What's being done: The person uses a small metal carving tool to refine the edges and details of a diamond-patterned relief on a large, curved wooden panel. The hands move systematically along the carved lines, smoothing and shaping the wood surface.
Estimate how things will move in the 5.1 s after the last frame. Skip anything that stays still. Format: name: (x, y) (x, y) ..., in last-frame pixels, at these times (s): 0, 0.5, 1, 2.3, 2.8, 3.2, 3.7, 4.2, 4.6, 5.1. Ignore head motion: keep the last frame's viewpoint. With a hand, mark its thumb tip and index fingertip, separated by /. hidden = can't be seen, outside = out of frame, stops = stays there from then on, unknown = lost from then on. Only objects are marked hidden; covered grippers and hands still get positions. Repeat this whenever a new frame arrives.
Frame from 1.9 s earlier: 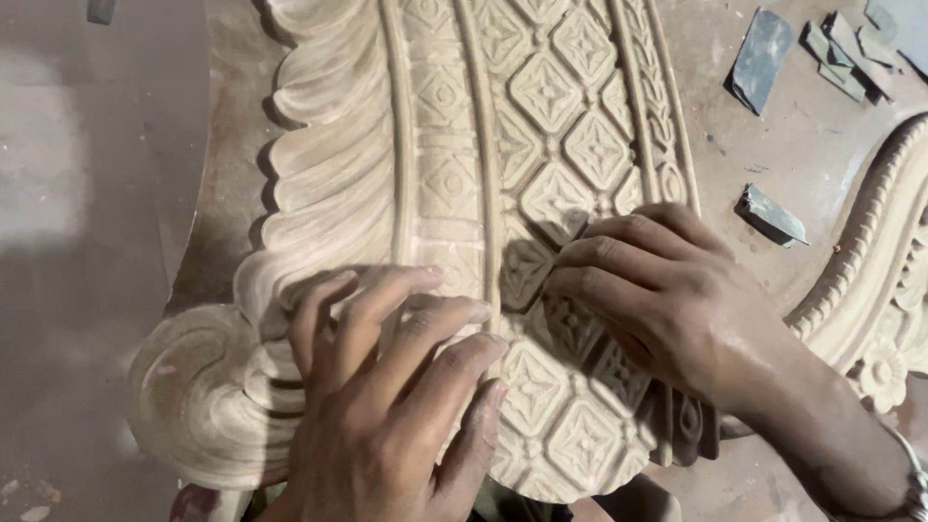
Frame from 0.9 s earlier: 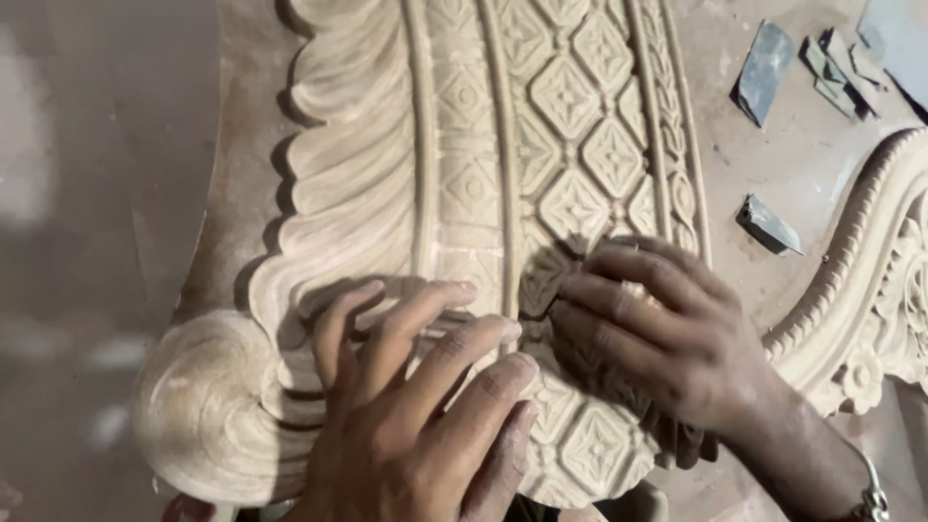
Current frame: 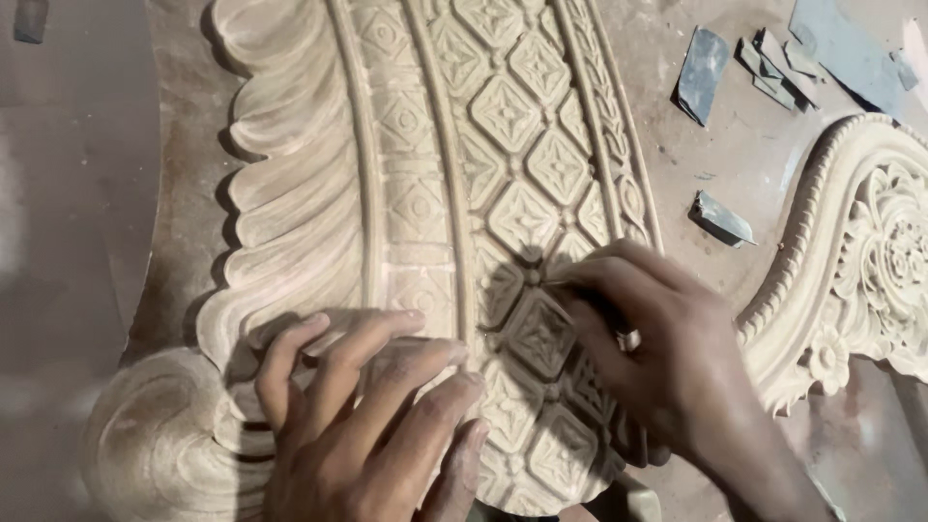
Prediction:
small folded gray sandpaper piece: (551, 284) (570, 313) (595, 297) (549, 274) (631, 356) (601, 335) (559, 329) (567, 316) (566, 333) (584, 339)
left hand: (468, 428)/(463, 394) (485, 434)/(471, 395) (485, 440)/(479, 387) (501, 453)/(481, 378) (571, 490)/(563, 344) (546, 392)/(526, 310) (521, 398)/(510, 302) (521, 386)/(513, 293) (522, 378)/(523, 288) (521, 376)/(525, 290)
right hand: (567, 308)/(557, 280) (562, 321)/(560, 299) (576, 308)/(594, 295) (560, 296)/(578, 283) (648, 380)/(657, 359) (606, 365)/(611, 329) (578, 349)/(575, 316) (574, 340)/(570, 327) (575, 358)/(573, 335) (591, 359)/(600, 331)

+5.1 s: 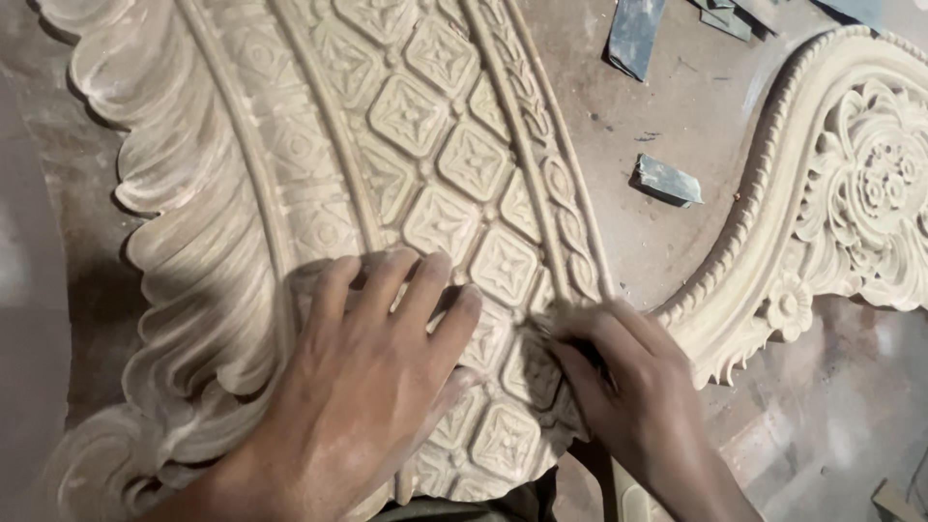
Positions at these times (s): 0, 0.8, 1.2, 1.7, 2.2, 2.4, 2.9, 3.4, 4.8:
small folded gray sandpaper piece: (545, 328) hidden hidden hidden (627, 299) (562, 301) (554, 264) (581, 246) (568, 272)
left hand: (473, 377)/(470, 288) (483, 400)/(477, 300) (479, 393)/(472, 294) (480, 386)/(469, 293) (698, 318)/(680, 295) (565, 304)/(562, 293) (525, 260)/(537, 250) (579, 258)/(573, 257) (580, 268)/(562, 260)
right hand: (554, 347)/(560, 319) (531, 323)/(535, 297) (530, 318)/(522, 284) (529, 308)/(532, 287) (642, 301)/(622, 283) (671, 277)/(660, 263) (646, 274)/(633, 263) (622, 285)/(613, 270) (605, 291)/(597, 271)

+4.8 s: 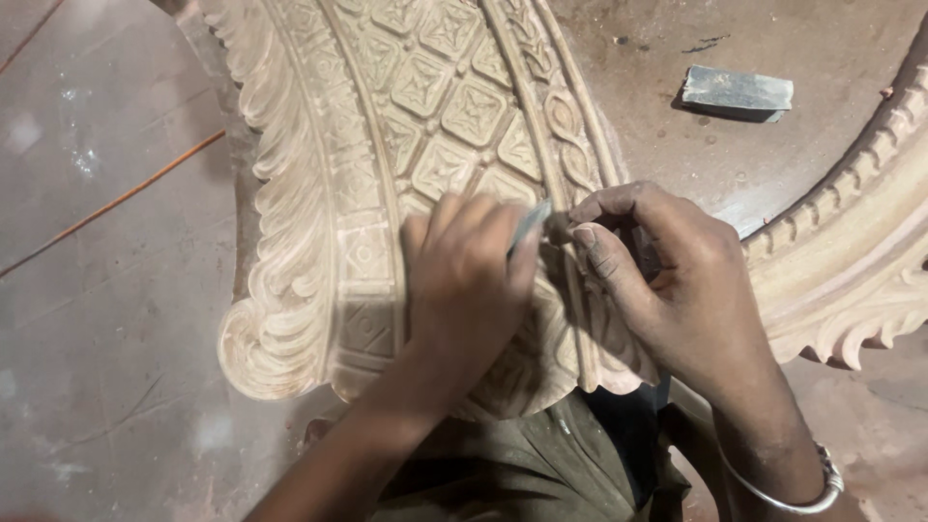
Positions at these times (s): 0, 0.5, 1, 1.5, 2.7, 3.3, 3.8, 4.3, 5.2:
small folded gray sandpaper piece: (529, 225) (509, 268) hidden hidden hidden (514, 179) (550, 191) (509, 197) (542, 181)
left hand: (533, 218)/(529, 214) (524, 261)/(522, 254) (588, 252)/(574, 260) (535, 240)/(520, 258) (462, 309)/(480, 230) (438, 302)/(455, 217) (434, 289)/(454, 209) (439, 294)/(460, 222) (433, 277)/(448, 211)
right hand: (586, 240)/(583, 220) (610, 235)/(601, 219) (606, 225)/(599, 209) (663, 178)/(660, 171) (543, 272)/(534, 236) (515, 182)/(510, 153) (565, 233)/(559, 196) (527, 209)/(508, 165) (547, 198)/(547, 172)

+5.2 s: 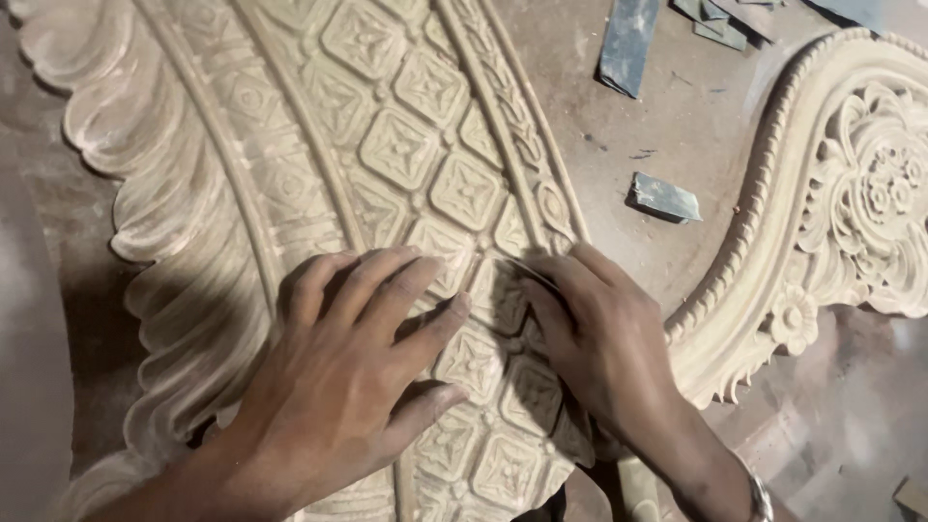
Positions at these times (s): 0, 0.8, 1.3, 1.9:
small folded gray sandpaper piece: (531, 271) (536, 270) (490, 288) hidden
left hand: (456, 394)/(452, 303) (459, 401)/(451, 306) (440, 381)/(422, 293) (419, 363)/(410, 281)
right hand: (541, 291)/(537, 263) (536, 290)/(529, 262) (544, 331)/(513, 286) (490, 306)/(462, 283)

